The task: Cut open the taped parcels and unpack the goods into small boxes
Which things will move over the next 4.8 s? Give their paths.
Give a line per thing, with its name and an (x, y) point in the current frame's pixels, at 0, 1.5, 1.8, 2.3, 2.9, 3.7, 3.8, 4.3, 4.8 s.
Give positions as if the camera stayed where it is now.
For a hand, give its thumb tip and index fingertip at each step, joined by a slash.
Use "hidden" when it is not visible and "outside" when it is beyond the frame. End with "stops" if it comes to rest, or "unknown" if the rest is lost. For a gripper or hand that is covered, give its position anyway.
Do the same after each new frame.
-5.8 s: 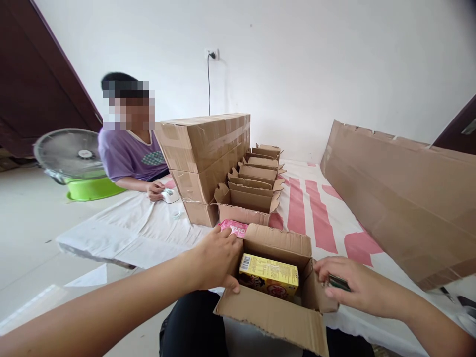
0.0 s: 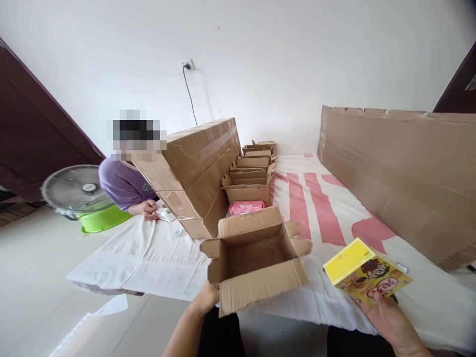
yellow snack carton: (367, 275) (277, 286) stops
right hand: (374, 286)/(365, 265) (290, 300)/(290, 279) stops

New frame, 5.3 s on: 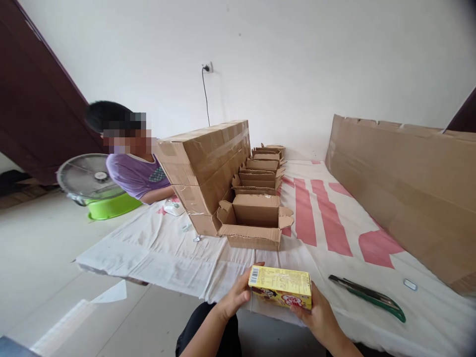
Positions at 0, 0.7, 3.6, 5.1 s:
yellow snack carton: (280, 286) (271, 277) (242, 249) (243, 248)
left hand: (248, 293)/(262, 264) (261, 289)/(259, 268) unknown
right hand: (293, 304)/(293, 284) (297, 299)/(301, 275) (267, 263)/(271, 249) (264, 269)/(262, 269)

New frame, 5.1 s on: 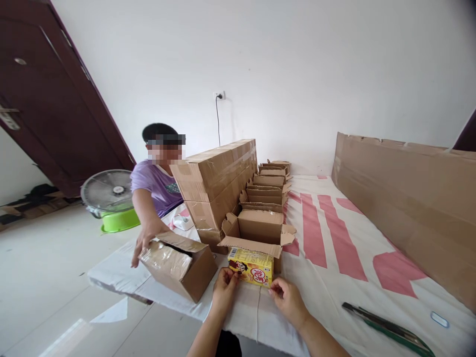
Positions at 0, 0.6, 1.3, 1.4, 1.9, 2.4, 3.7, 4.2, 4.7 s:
small taped cardboard parcel: (179, 265) (179, 265) (184, 266) (184, 267) (186, 269) (206, 312) (282, 321) stops
green utility knife: (390, 329) (390, 329) (390, 329) (390, 329) (390, 329) (390, 329) (339, 289) (272, 299) (371, 312)
left hand: (238, 270)/(232, 278) (237, 271)/(233, 278) (161, 242)/(165, 238) (161, 241)/(167, 239) (163, 250)/(167, 246) (183, 276)/(186, 268) (242, 300)/(250, 287) stops
right hand: (271, 291)/(270, 292) (271, 289)/(270, 292) (271, 290)/(271, 293) (271, 289)/(271, 293) (271, 290)/(271, 293) (271, 290)/(271, 293) (344, 293)/(343, 277) (294, 288)/(277, 289) (385, 314)/(370, 303)

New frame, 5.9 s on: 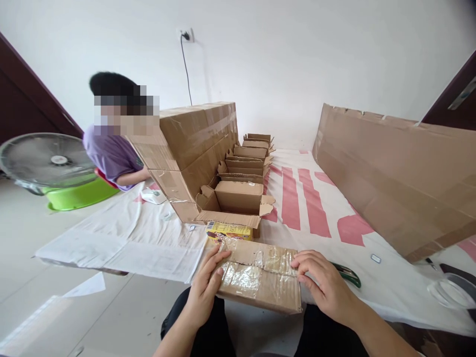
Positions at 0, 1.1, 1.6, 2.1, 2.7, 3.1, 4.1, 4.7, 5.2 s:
small taped cardboard parcel: (257, 274) (257, 278) (258, 278) (256, 281) (259, 289) (257, 287) (260, 279) (263, 274) (260, 273)
left hand: (220, 265)/(228, 254) (219, 266)/(219, 247) (220, 271)/(220, 256) (197, 272)/(218, 281) (227, 306)/(231, 266) (226, 306)/(230, 276) (229, 299)/(232, 267) (251, 289)/(254, 276) (213, 266)/(220, 261)
right hand: (303, 274)/(302, 282) (312, 311)/(309, 300) (309, 280)/(308, 278) (305, 291)/(301, 277) (290, 298)/(277, 274) (291, 305)/(284, 278) (285, 321)/(290, 253) (285, 311)/(285, 254) (285, 314)/(286, 254)

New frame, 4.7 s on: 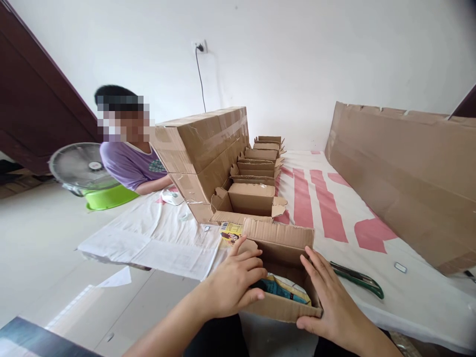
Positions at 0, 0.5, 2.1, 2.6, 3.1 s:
small taped cardboard parcel: (277, 277) (273, 276) hidden (276, 285) (278, 287)
blue and yellow snack bag: (280, 288) (280, 288) (286, 242) (294, 240) (298, 236)
left hand: (265, 292)/(268, 278) (227, 266)/(234, 262) (251, 218)/(252, 225) (256, 218)/(258, 227) (263, 217)/(263, 213)

